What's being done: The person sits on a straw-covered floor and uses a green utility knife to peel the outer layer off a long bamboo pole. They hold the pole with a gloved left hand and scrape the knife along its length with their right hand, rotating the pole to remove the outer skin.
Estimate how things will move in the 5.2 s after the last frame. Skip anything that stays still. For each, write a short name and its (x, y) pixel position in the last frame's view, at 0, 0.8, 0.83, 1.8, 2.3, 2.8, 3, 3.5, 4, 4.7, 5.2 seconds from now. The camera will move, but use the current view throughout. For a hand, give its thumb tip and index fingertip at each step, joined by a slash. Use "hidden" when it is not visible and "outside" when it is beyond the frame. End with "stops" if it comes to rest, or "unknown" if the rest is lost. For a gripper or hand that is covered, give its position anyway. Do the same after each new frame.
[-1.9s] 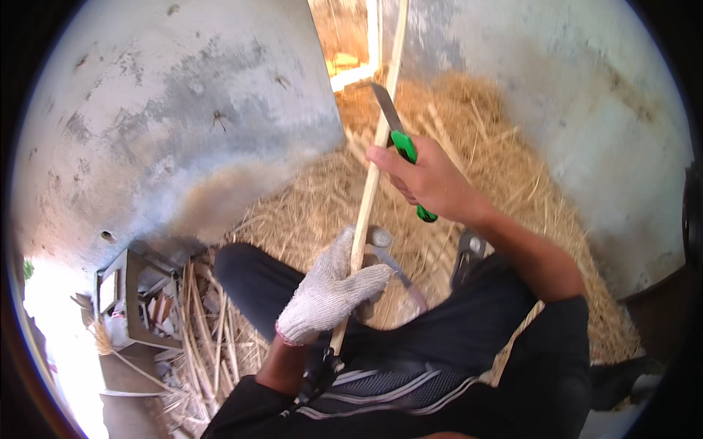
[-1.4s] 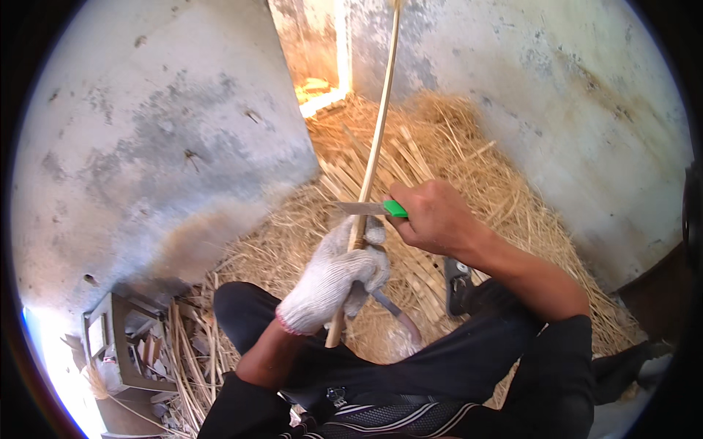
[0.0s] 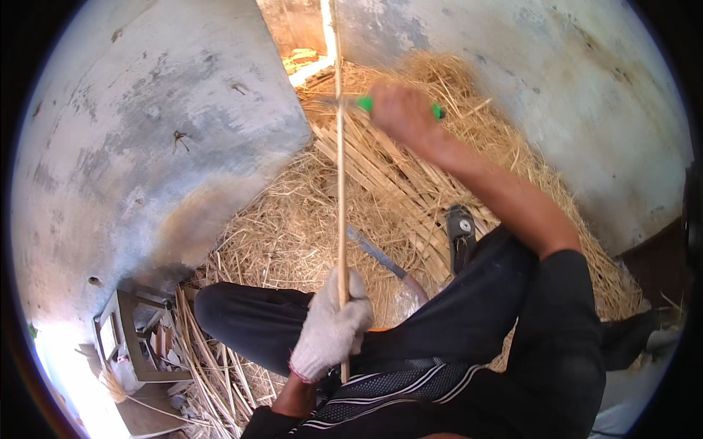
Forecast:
long bamboo strip: (341, 187) (366, 192) (368, 196) (351, 192) (331, 196) (307, 177) (287, 180) (355, 189) (332, 173) (334, 176) (348, 179)
green utility knife: (371, 104) (390, 112) (390, 111) (370, 221) (359, 233) (337, 184) (331, 237) (395, 87) (354, 195) (352, 147) (396, 88)
left hand: (364, 307)/(355, 297) (378, 319)/(374, 299) (380, 316)/(376, 295) (369, 291)/(365, 280) (362, 285)/(353, 269) (349, 277)/(339, 265) (336, 272)/(324, 259) (376, 304)/(369, 296) (368, 279)/(357, 270) (370, 306)/(361, 294) (364, 343)/(357, 334)
right hand: (375, 106)/(387, 119) (359, 117)/(375, 141) (360, 116)/(374, 141) (355, 223)/(370, 212) (358, 235)/(375, 223) (339, 178)/(358, 179) (329, 221)/(351, 219) (387, 98)/(397, 112) (357, 191)/(367, 187) (357, 140)/(372, 145) (385, 95)/(393, 113)

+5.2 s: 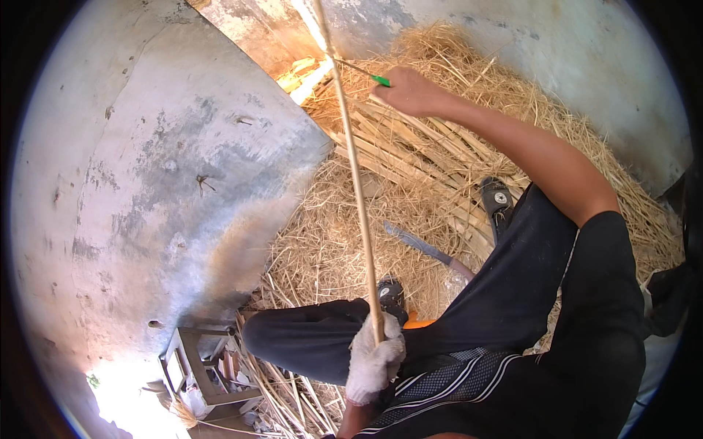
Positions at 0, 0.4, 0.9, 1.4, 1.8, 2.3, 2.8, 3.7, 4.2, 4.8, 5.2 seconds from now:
long bamboo strip: (357, 187) (341, 172) (311, 178) (317, 217) (318, 226) (317, 227) (337, 216) (350, 231) (327, 205) (320, 213) (319, 227)
green utility knife: (383, 81) (358, 124) (347, 183) (351, 193) (339, 160) (345, 207) (341, 115) (370, 150) (350, 219) (345, 194) (339, 216)
left hand: (401, 343)/(393, 335) (394, 328)/(388, 320) (343, 237)/(347, 250) (357, 287)/(351, 278) (360, 285)/(347, 288) (349, 294)/(340, 291) (372, 293)/(363, 294) (370, 300)/(370, 284) (362, 291)/(360, 291) (334, 270)/(358, 281) (315, 264)/(336, 290)
right hand: (374, 92)/(388, 106) (330, 130)/(341, 148) (312, 202)/(330, 202) (346, 190)/(361, 180) (345, 151)/(359, 148) (345, 203)/(359, 191) (352, 120)/(363, 123) (365, 168)/(385, 165) (353, 226)/(359, 207) (344, 214)/(345, 200) (332, 216)/(351, 200)

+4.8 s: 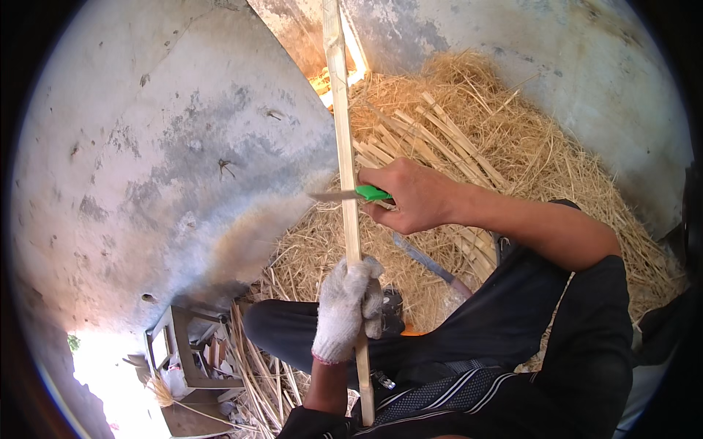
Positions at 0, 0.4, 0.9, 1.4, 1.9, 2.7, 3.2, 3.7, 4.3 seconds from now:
long bamboo strip: (349, 206) (347, 218) (346, 213) (348, 220) (339, 218) (352, 216) (344, 224) (361, 219) (343, 234)
green utility knife: (373, 193) (364, 213) (371, 127) (363, 183) (370, 191) (379, 136) (359, 196) (383, 136) (363, 208)
left hand: (355, 259)/(373, 275) (337, 252)/(354, 278) (334, 246)/(348, 269) (341, 250)/(350, 279) (341, 246)/(363, 254) (342, 247)/(353, 268) (337, 249)/(348, 275) (349, 246)/(358, 273) (341, 260)/(351, 281)
right hand: (370, 211)/(373, 199) (358, 212)/(377, 200) (371, 136)/(390, 140) (367, 177)/(385, 175) (366, 193)/(380, 188) (377, 146)/(392, 151) (363, 185)/(380, 182) (380, 151)/(400, 161) (383, 187)/(392, 188)

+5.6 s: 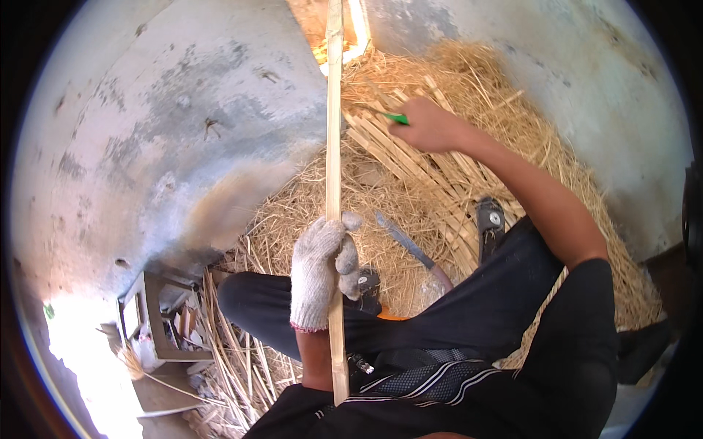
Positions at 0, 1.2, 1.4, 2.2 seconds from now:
long bamboo strip: (333, 181) (188, 136) (221, 126) (383, 139)
green utility knife: (399, 119) (394, 157) (403, 126) (428, 79)
left hand: (338, 220)/(355, 223) (177, 150)/(223, 138) (203, 132)/(258, 136) (386, 171)/(403, 191)
right hand: (390, 126)/(411, 132) (386, 157)/(393, 152) (370, 134)/(373, 135) (383, 94)/(394, 100)

